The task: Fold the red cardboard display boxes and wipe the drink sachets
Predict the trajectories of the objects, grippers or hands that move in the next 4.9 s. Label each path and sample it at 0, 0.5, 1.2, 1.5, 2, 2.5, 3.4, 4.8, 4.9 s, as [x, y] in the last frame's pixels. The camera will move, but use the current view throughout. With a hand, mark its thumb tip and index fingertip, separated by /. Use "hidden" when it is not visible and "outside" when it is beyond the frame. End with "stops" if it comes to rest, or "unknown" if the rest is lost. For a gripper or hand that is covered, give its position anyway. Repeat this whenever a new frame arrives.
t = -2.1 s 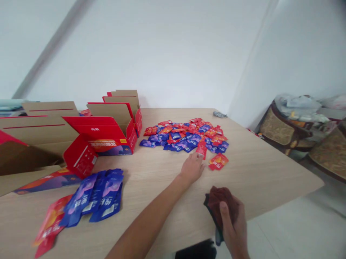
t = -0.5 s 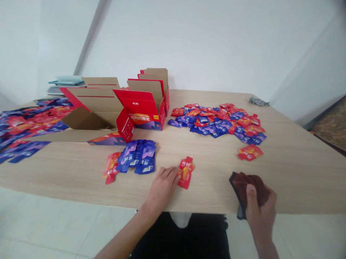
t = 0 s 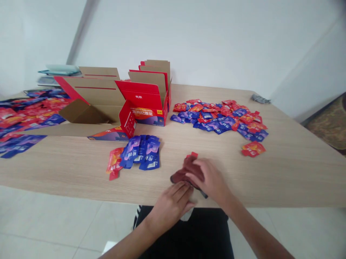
dark brown wiping cloth: [188, 175] [199, 143] [206, 144] [228, 164] [235, 172] [234, 171] [196, 145] [202, 145] [192, 163]
red drink sachet: [191, 158] [188, 169] [187, 167] [191, 170] [187, 164] [191, 167] [192, 169] [192, 171] [191, 178]
left hand: [195, 206]/[194, 190] [195, 212]/[193, 190] [201, 207]/[194, 187] [198, 160]/[193, 154] [200, 156]/[198, 154] [191, 201]/[196, 192] [193, 210]/[194, 194] stops
right hand: [194, 173]/[197, 162] [195, 149]/[199, 141] [207, 144]/[214, 137] [229, 162]/[238, 156] [237, 168]/[244, 164] [236, 168]/[243, 164] [195, 148]/[197, 141] [199, 150]/[203, 142] [192, 166]/[194, 157]

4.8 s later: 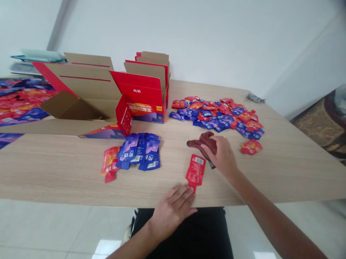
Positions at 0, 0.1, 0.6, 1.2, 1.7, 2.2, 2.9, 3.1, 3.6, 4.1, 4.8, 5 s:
dark brown wiping cloth: [204, 144] [195, 162] [216, 142] [230, 159] [233, 160] [231, 161] [232, 160] [231, 165] [243, 178] [242, 180] [248, 180] [248, 179]
red drink sachet: [195, 171] [194, 178] [196, 172] [198, 179] [147, 149] [117, 157] stops
blue drink sachet: hidden hidden hidden hidden hidden hidden hidden hidden hidden [205, 122] [197, 182] [197, 182]
left hand: [197, 211]/[196, 196] [197, 211]/[196, 196] [202, 217]/[198, 195] [203, 201]/[199, 178] [138, 163]/[139, 153] [127, 172]/[123, 159] [139, 175]/[140, 168] [201, 162]/[198, 170] [223, 128]/[222, 121] [220, 124]/[217, 121] [200, 166]/[199, 156] [198, 171]/[197, 164]
right hand: [202, 150]/[205, 141] [195, 166]/[197, 156] [216, 143]/[222, 136] [232, 157]/[239, 151] [235, 158]/[242, 154] [233, 158]/[241, 154] [235, 157]/[240, 153] [237, 162]/[239, 157] [249, 178]/[248, 171] [249, 179]/[248, 172] [254, 178]/[255, 174] [254, 178]/[256, 174]

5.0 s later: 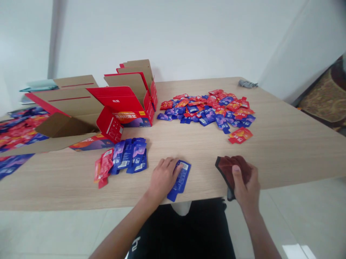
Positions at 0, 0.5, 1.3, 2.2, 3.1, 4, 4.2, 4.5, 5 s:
dark brown wiping cloth: [232, 170] [223, 164] [167, 182] [178, 162] [190, 145] [218, 161] [217, 161] [218, 161] [210, 161]
blue drink sachet: [180, 178] [178, 177] [178, 165] [175, 182] [176, 177] [175, 176] [177, 175] [181, 172] [178, 172]
left hand: [180, 168]/[180, 161] [172, 214]/[177, 203] [168, 212]/[177, 202] [168, 212]/[177, 202] [169, 213]/[178, 202] [165, 170]/[168, 164] [173, 159]/[175, 156] [185, 172]/[185, 160] [180, 203]/[184, 189]
right hand: [235, 168]/[241, 163] [220, 162]/[231, 155] [172, 181]/[173, 169] [177, 167]/[178, 158] [189, 149]/[194, 140] [219, 159]/[228, 153] [219, 159]/[228, 153] [219, 159]/[229, 153] [210, 160]/[219, 152]

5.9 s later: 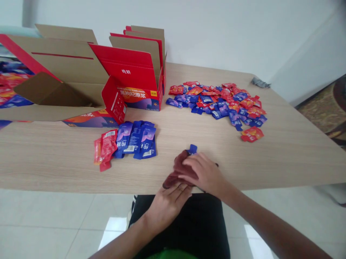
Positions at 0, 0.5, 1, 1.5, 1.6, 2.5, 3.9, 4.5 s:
dark brown wiping cloth: [181, 170] [197, 139] [193, 141] [188, 158] [190, 150] [232, 156] [228, 156] [200, 152]
blue drink sachet: [192, 151] [190, 165] [189, 166] [187, 174] [188, 170] [191, 167] [198, 173] [194, 175]
left hand: [188, 195]/[194, 187] [188, 195]/[195, 187] [188, 195]/[195, 186] [188, 195]/[194, 187] [188, 194]/[195, 187] [195, 154]/[190, 147] [183, 200]/[193, 191] [185, 205]/[194, 197]
right hand: [185, 169]/[187, 158] [193, 147]/[197, 136] [191, 144]/[192, 136] [186, 165]/[186, 155] [187, 155]/[188, 145] [236, 155]/[241, 151] [233, 152]/[237, 146] [200, 156]/[202, 147]

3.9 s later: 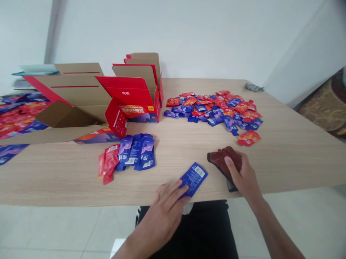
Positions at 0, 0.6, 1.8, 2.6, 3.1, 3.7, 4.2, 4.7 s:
dark brown wiping cloth: [224, 161] [197, 159] [178, 175] [231, 162] [231, 163] [230, 162] [233, 163] [246, 172]
blue drink sachet: [192, 180] [190, 181] [182, 189] [194, 178] [161, 176] [134, 151] stops
left hand: [181, 208]/[191, 199] [183, 213]/[192, 204] [183, 209]/[190, 203] [193, 205]/[191, 183] [147, 180]/[155, 169] [126, 164]/[132, 153] [146, 169]/[157, 159] [219, 128]/[223, 121]
right hand: [227, 157]/[233, 151] [197, 163]/[199, 154] [175, 181]/[177, 171] [230, 161]/[242, 155] [231, 160]/[241, 155] [231, 160]/[239, 155] [237, 161]/[243, 156] [251, 174]/[250, 161]

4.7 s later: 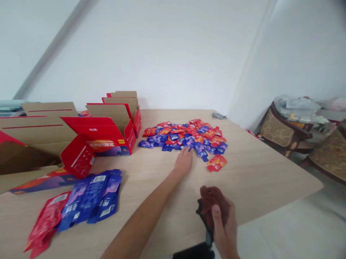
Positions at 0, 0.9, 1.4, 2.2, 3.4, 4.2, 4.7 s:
dark brown wiping cloth: [212, 206] [204, 203] [221, 205] [159, 227] [155, 227] [202, 184] [211, 192]
blue drink sachet: [188, 147] [190, 151] [181, 174] [169, 202] [169, 200] [166, 227] [166, 228]
left hand: [190, 158]/[193, 150] [192, 158]/[192, 153] [168, 187]/[180, 177] outside outside/[172, 258] [176, 207]/[171, 197] [173, 205]/[173, 189]
right hand: [215, 208]/[216, 192] [209, 201]/[212, 193] [222, 208]/[226, 197] [161, 232]/[163, 214] [160, 227]/[161, 210] [202, 184]/[211, 175] [211, 189]/[220, 182]

